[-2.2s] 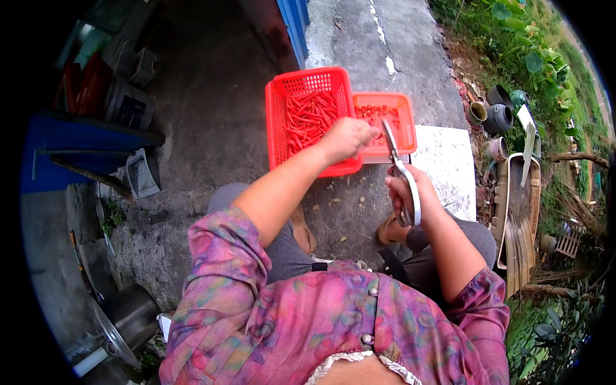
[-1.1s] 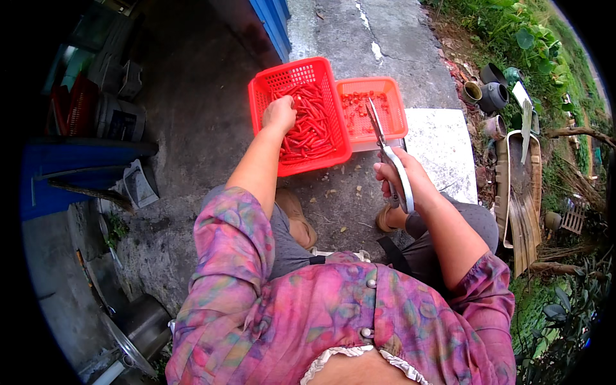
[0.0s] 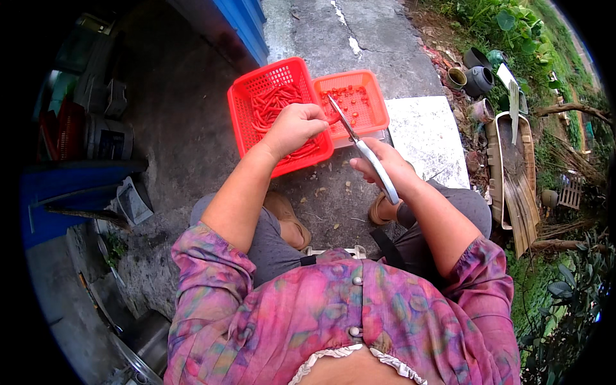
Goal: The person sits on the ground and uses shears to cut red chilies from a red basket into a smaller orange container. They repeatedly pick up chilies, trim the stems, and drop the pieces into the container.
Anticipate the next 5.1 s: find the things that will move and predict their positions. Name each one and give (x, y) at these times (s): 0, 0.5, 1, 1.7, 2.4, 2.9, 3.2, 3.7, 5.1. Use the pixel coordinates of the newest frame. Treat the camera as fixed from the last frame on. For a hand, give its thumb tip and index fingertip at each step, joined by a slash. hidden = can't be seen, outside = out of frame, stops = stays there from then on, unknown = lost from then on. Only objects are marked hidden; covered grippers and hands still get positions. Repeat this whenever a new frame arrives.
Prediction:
left hand: (323, 124)/(323, 129) (322, 123)/(320, 128) (325, 121)/(323, 124) (327, 117)/(326, 123) (332, 117)/(333, 121) (327, 113)/(329, 121) (325, 113)/(326, 121) (330, 114)/(333, 122) (331, 118)/(334, 122)
right hand: (350, 163)/(352, 150) (357, 168)/(361, 160) (357, 165)/(359, 152) (356, 166)/(358, 151) (356, 165)/(358, 150) (359, 163)/(361, 151) (361, 160)/(362, 152) (357, 166)/(357, 155) (355, 167)/(356, 155)

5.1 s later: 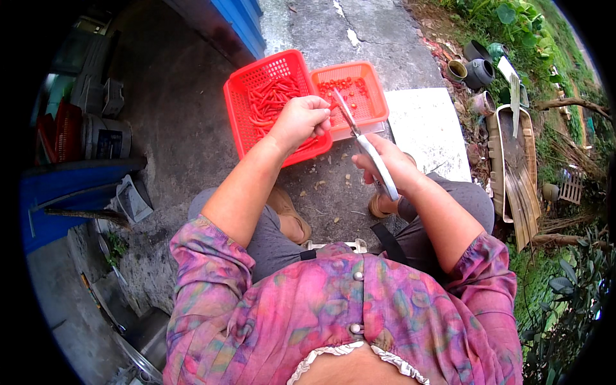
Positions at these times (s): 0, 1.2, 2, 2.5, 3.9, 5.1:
left hand: (329, 110)/(332, 114) (317, 92)/(317, 96) (282, 109)/(283, 107) (282, 115)/(285, 115) (319, 113)/(321, 118) (324, 117)/(326, 116)

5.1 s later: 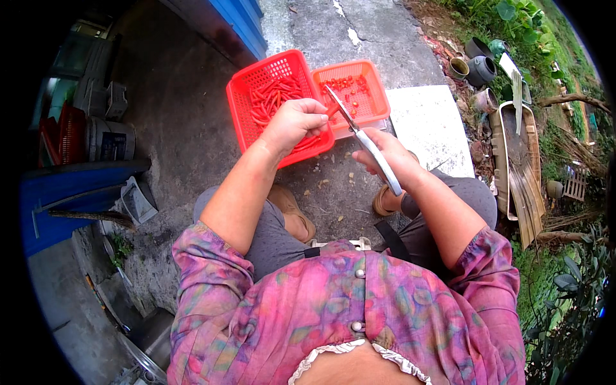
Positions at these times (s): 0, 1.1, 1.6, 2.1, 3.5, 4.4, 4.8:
left hand: (325, 116)/(327, 114) (325, 114)/(328, 115) (297, 85)/(295, 88) (287, 115)/(272, 113) (319, 111)/(324, 115) (329, 109)/(334, 115) (330, 108)/(335, 115)
right hand: (354, 155)/(355, 142) (353, 156)/(357, 143) (357, 151)/(364, 152) (358, 148)/(363, 147) (350, 149)/(345, 130) (351, 150)/(350, 132) (354, 152)/(352, 138)

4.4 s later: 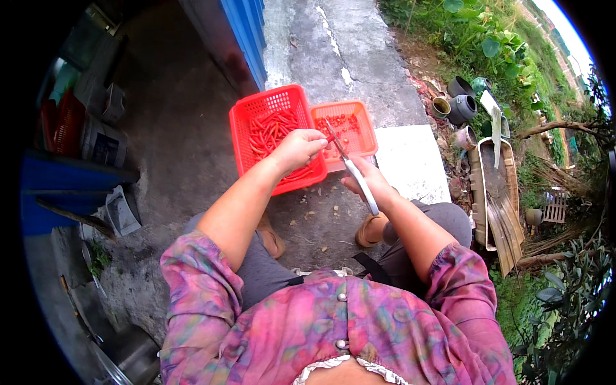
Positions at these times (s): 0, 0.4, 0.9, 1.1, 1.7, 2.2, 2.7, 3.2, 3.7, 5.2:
left hand: (325, 143)/(329, 149) (326, 142)/(330, 149) (326, 143)/(331, 148) (324, 145)/(330, 147) (327, 145)/(330, 151) (326, 144)/(329, 151) (324, 143)/(324, 151) (327, 145)/(327, 152) (335, 145)/(335, 154) (293, 133)/(292, 126)
right hand: (343, 181)/(342, 165) (345, 183)/(344, 171) (346, 183)/(346, 170) (345, 182)/(345, 167) (345, 185)/(344, 170) (345, 184)/(345, 171) (347, 184)/(345, 174) (346, 186)/(346, 175) (347, 187)/(349, 177) (342, 183)/(343, 173)

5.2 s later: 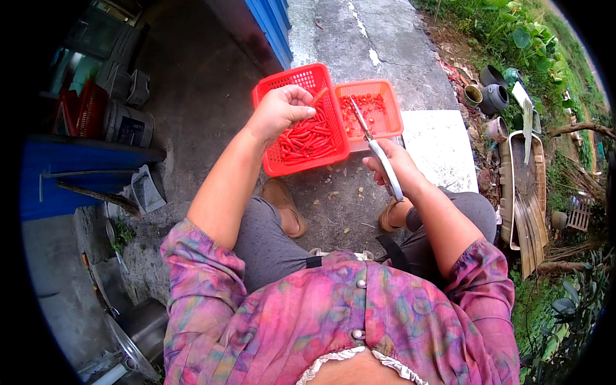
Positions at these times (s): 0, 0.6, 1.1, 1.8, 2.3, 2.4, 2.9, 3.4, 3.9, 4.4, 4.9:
white-handled shears: (372, 143) (366, 143) (369, 142) (371, 143) (381, 141) (384, 138) (385, 137) (380, 139) (369, 142) (373, 140) (375, 140)
orange-red chili: (317, 97) (336, 112) (346, 119) (349, 121) (336, 119) (316, 109) hidden hidden hidden hidden hidden
red chili: hidden hidden hidden hidden hidden hidden hidden hidden (323, 102) (347, 116) (346, 113)
left hand: (314, 110)/(312, 102) (327, 118)/(329, 117) (337, 123)/(338, 127) (342, 124)/(342, 129) (330, 123)/(329, 125) (316, 111)/(313, 114) (315, 101)/(314, 97) (307, 128)/(303, 122) (309, 101)/(307, 100) (333, 115)/(331, 114) (334, 114)/(332, 114)
right hand: (364, 162)/(366, 152) (358, 161)/(357, 146) (360, 159)/(360, 148) (364, 163)/(367, 149) (370, 156)/(373, 153) (371, 153)/(375, 151) (373, 151)/(376, 149) (370, 154)/(374, 151) (360, 160)/(362, 149) (363, 158)/(364, 146) (367, 160)/(368, 151)

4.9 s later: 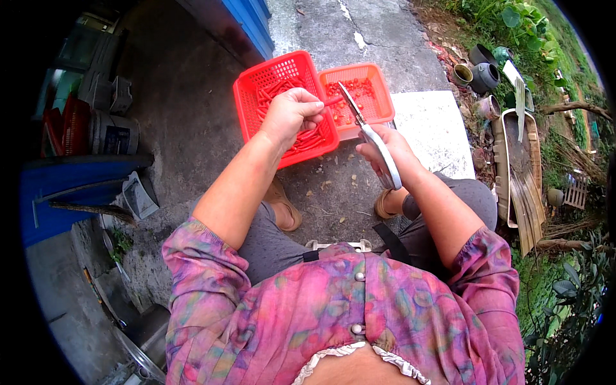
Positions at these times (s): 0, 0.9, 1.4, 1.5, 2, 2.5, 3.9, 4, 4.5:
red chili: (332, 101) (341, 105) (338, 101) (341, 105) (333, 100) (336, 105) (343, 107) (343, 109) hidden
left hand: (320, 103)/(318, 104) (330, 104)/(329, 106) (327, 101)/(327, 104) (330, 103)/(331, 106) (327, 99)/(327, 105) (331, 106)/(332, 112) (336, 107)/(336, 117) (337, 108)/(337, 118) (342, 114)/(343, 121)

